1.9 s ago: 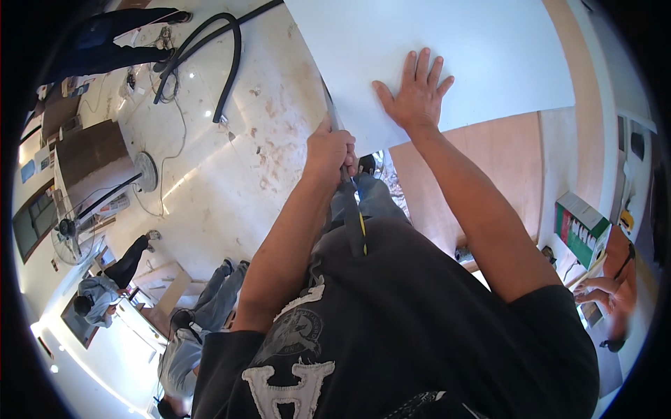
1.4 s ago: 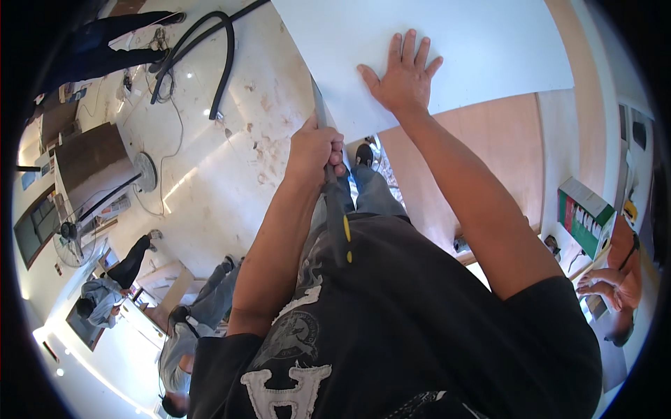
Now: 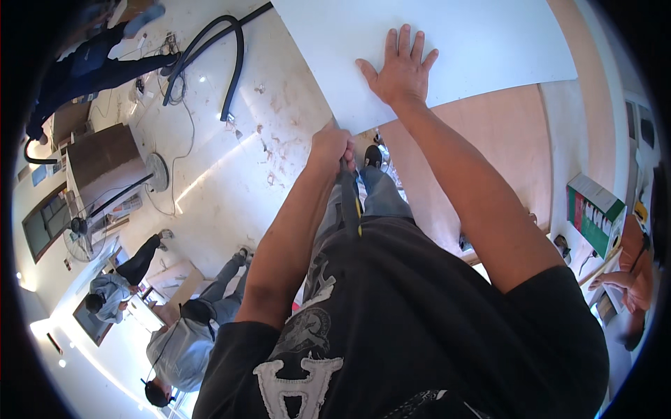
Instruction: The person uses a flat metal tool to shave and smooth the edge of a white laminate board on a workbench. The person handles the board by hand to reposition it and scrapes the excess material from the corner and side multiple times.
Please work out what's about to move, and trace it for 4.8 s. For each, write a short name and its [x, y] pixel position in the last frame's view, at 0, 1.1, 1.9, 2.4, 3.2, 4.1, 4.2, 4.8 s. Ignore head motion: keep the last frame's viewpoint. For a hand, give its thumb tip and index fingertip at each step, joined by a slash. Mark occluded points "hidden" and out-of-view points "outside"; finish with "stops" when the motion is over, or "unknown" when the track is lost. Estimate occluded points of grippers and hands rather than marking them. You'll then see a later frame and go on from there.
flat metal file with black and yellow handle: [345, 176] [348, 177] [347, 183] [349, 194] [344, 155] [321, 115] [320, 115] [312, 98]
left hand: [350, 140]/[348, 133] [354, 143]/[352, 131] [355, 150]/[352, 138] [358, 158]/[356, 149] [345, 118]/[344, 111] [327, 82]/[326, 75] [326, 83]/[325, 76] [318, 67]/[314, 63]
right hand: [361, 58]/[396, 28] [352, 75]/[381, 39] [351, 75]/[380, 39] unknown

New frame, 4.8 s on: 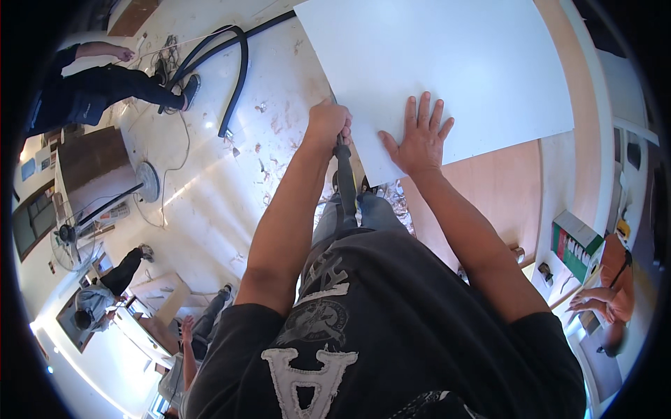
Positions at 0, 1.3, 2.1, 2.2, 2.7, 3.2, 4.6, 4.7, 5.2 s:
flat metal file with black and yellow handle: [341, 147] [299, 227] [305, 251] [306, 250] [315, 254] [316, 259] [328, 227] [351, 225] [382, 241]
left hand: [349, 115]/[344, 110] [297, 206]/[296, 207] [304, 231]/[305, 234] [305, 229]/[306, 232] [313, 234]/[314, 239] [312, 239]/[313, 243] [330, 204]/[328, 204] [353, 198]/[351, 194] [389, 213]/[386, 189]

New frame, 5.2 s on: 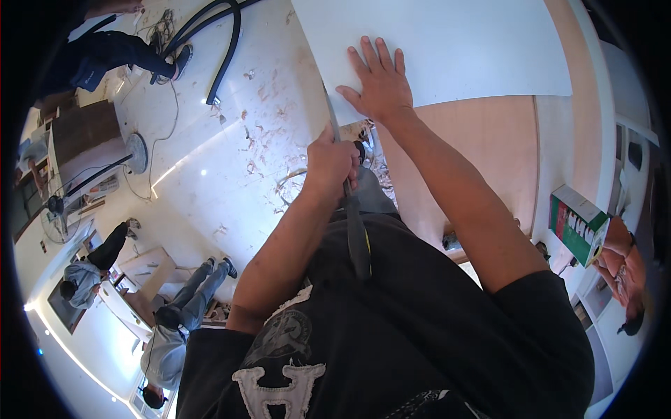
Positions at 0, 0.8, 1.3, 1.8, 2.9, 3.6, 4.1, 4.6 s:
flat metal file with black and yellow handle: [346, 183] [340, 163] [316, 128] [223, 154] outside outside outside outside
left hand: [353, 150]/[353, 127] [347, 126]/[346, 106] [326, 102]/[326, 95] [230, 136]/[230, 138] outside outside outside outside

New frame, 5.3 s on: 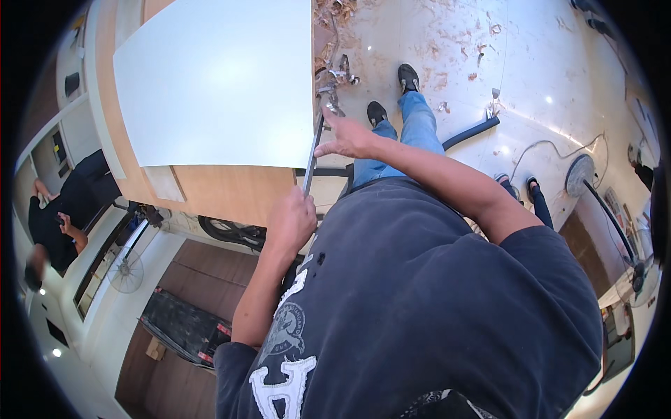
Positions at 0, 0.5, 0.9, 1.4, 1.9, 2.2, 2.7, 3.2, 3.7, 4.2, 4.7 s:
flat metal file with black and yellow handle: [307, 189] [306, 191] [303, 199] [310, 189] [292, 176] [296, 164] [300, 149] [285, 139] [289, 128] [291, 122] [276, 71]
left hand: [310, 195]/[302, 203] [309, 196]/[302, 207] [308, 201]/[302, 209] [312, 198]/[305, 204] [296, 177]/[288, 187] [301, 165]/[293, 175] [304, 150]/[294, 159] [288, 133]/[279, 148] [292, 118]/[286, 132] [304, 108]/[294, 122] [281, 49]/[277, 68]
right hand: [314, 157]/[328, 106] [313, 166]/[329, 119] [312, 167]/[329, 123] [315, 166]/[329, 119] [305, 136]/[325, 80] [308, 136]/[326, 78] [304, 123]/[321, 66] [296, 103]/[321, 49] [298, 90]/[316, 44] [307, 85]/[323, 42] [295, 23]/outside

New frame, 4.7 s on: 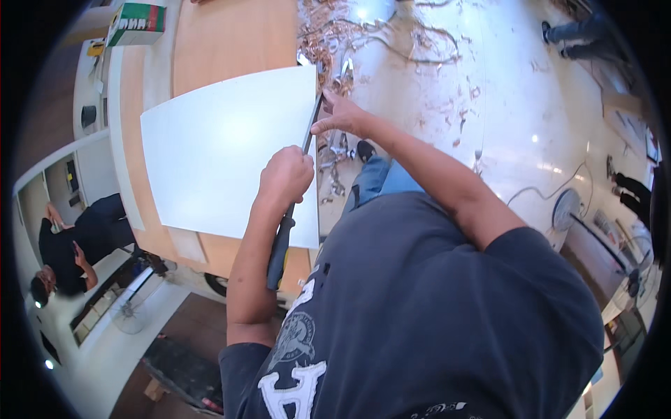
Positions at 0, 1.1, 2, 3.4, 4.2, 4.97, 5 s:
flat metal file with black and yellow handle: [299, 173] [302, 138] [310, 158] [315, 199] [274, 273] [270, 267] [270, 267]
white laminate board: [225, 157] [225, 157] [225, 157] [225, 157] [240, 154] [238, 141] [238, 143]
left hand: [305, 160]/[301, 174] [306, 131]/[301, 145] [310, 161]/[303, 175] [317, 209]/[312, 218] [272, 261]/[275, 267] [275, 223]/[270, 230] [276, 220]/[270, 227]
right hand: [312, 132]/[318, 91] [313, 112]/[329, 74] [317, 143]/[330, 108] [308, 141]/[316, 128] [312, 110]/[314, 126] [326, 100]/[326, 116] [326, 100]/[327, 116]

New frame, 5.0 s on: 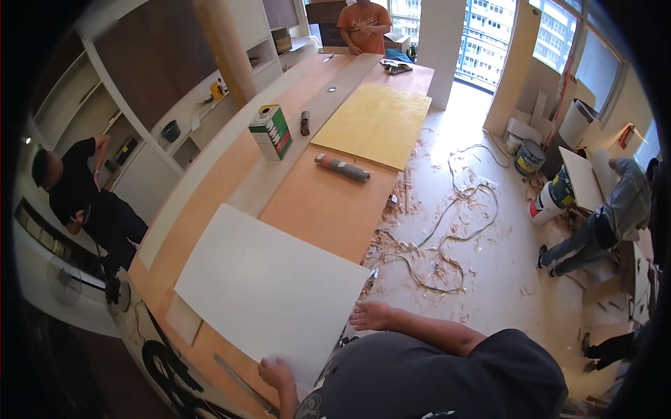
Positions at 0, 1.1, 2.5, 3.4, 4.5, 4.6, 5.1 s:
white laminate board: [275, 288] [277, 284] [276, 287] [297, 280] [311, 279] [303, 280] [294, 279]
long beige laminate strip: [274, 173] [274, 173] [249, 192] [222, 205] [199, 208] stops
left hand: [274, 360]/[266, 361] [281, 362]/[274, 366] [185, 329]/[178, 331] [211, 330]/[198, 320] [234, 362]/[220, 361] [242, 377]/[228, 378] [262, 393]/[249, 395]
right hand: [359, 300]/[352, 310] [368, 276]/[360, 283] [385, 285]/[379, 290] [422, 284]/[417, 295] [428, 290]/[419, 298] [422, 289]/[413, 297] [402, 283]/[395, 289]

